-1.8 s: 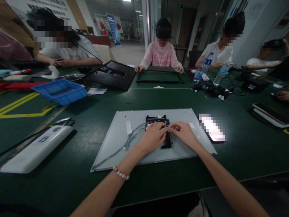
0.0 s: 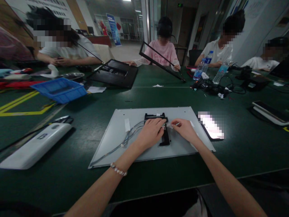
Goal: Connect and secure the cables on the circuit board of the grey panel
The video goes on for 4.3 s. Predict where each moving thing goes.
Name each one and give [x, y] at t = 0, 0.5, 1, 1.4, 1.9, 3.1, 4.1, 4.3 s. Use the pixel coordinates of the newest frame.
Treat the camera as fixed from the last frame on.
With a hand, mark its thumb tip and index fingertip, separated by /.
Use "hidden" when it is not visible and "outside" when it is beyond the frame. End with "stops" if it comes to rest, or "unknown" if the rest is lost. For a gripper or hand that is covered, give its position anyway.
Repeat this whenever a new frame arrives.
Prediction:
small piece of white tape: [158, 115] [161, 114] [176, 111] [175, 115] [173, 117] hidden hidden hidden
left hand: [163, 128]/[167, 121] [159, 115]/[160, 115] [175, 110]/[174, 111] [170, 111]/[171, 110] [155, 124]/[150, 110] [154, 127]/[146, 109] stops
right hand: [173, 126]/[171, 125] [183, 121]/[181, 121] [183, 120]/[181, 118] [183, 120]/[181, 118] [174, 119]/[174, 117] [151, 115]/[151, 118] [151, 115]/[148, 116] [151, 114]/[148, 116]

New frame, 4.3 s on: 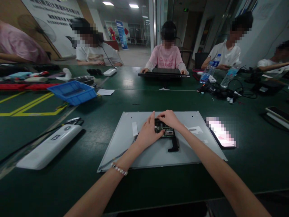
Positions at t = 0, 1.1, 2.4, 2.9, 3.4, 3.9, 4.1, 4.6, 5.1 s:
small piece of white tape: hidden [157, 119] [157, 117] [157, 117] [157, 117] [160, 115] [172, 115] [183, 123] [183, 123]
right hand: [159, 118]/[156, 119] [160, 119]/[157, 119] [160, 118]/[155, 115] [159, 119]/[155, 117] [159, 118]/[157, 119] [162, 115]/[158, 115] [175, 114]/[171, 114] [189, 123]/[183, 120] [189, 126]/[187, 126]

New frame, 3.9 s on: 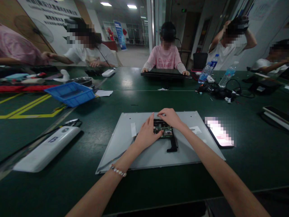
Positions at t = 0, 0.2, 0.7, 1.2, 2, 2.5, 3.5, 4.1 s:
small piece of white tape: [158, 116] [171, 115] [181, 123] [181, 123] [181, 122] [168, 118] [165, 121] [165, 120]
right hand: [160, 115]/[157, 116] [173, 115]/[170, 114] [188, 124]/[181, 120] [188, 126]/[186, 126] [184, 124]/[181, 124] [170, 119]/[168, 120] [168, 120]/[165, 122] [178, 117]/[174, 116]

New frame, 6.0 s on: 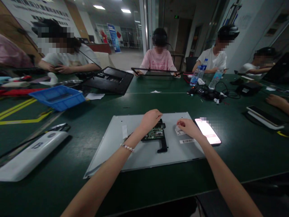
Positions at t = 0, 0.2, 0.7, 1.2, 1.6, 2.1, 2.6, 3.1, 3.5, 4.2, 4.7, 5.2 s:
small piece of white tape: [162, 116] [163, 118] [166, 123] [166, 123] [163, 117] [148, 121] [147, 121] [145, 123] [145, 123] [145, 121] hidden hidden
left hand: [161, 116]/[163, 117] [167, 122]/[169, 124] [152, 117]/[154, 115] [143, 126]/[146, 122] [141, 122]/[143, 124] [141, 123]/[143, 125] [142, 123]/[144, 124] [140, 124]/[142, 124] [140, 124]/[142, 123] [139, 123]/[141, 123] [146, 117]/[148, 118] [146, 120]/[148, 120]
right hand: [180, 126]/[177, 126] [179, 126]/[177, 126] [179, 125]/[177, 125] [166, 125]/[164, 123] [165, 119]/[161, 118] [150, 123]/[147, 123] [150, 122]/[148, 122] [148, 124]/[145, 124] [148, 123]/[145, 123] [148, 122]/[145, 121] [172, 124]/[168, 121] [177, 128]/[173, 124]

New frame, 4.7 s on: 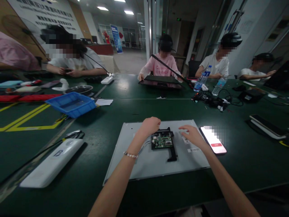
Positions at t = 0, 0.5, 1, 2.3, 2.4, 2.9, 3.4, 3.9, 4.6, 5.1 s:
left hand: [158, 126]/[159, 126] [157, 128]/[159, 128] [165, 122]/[164, 124] [166, 143]/[161, 124] stops
right hand: [182, 133]/[178, 130] [186, 136]/[182, 132] [186, 135]/[182, 133] [181, 132]/[180, 131] [182, 131]/[180, 131] [181, 130]/[181, 133] [166, 128]/[166, 130] [169, 130]/[167, 132] [166, 129]/[165, 131] [166, 129]/[164, 129]

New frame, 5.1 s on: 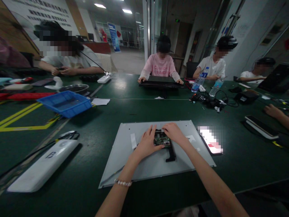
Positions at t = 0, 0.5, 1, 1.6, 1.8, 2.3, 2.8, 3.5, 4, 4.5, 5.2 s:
small piece of white tape: hidden [164, 129] [164, 129] [165, 127] [175, 127] [177, 131] [177, 131] [173, 126] [164, 128] hidden hidden
left hand: [163, 146]/[156, 125] [163, 146]/[157, 124] [162, 135]/[163, 129] [164, 126]/[166, 128] [173, 128]/[174, 129] [173, 130]/[176, 128] [166, 136]/[165, 128] [164, 137]/[164, 129] [164, 138]/[163, 127] [164, 138]/[166, 132] [166, 133]/[167, 133]
right hand: [165, 129]/[162, 130] [187, 134]/[184, 128] [186, 136]/[183, 135] [185, 136]/[182, 135] [185, 136]/[182, 135] [184, 136]/[182, 135] [183, 134]/[179, 130] [175, 128]/[171, 127] [167, 133]/[164, 132] [172, 130]/[168, 129] [184, 137]/[182, 132]

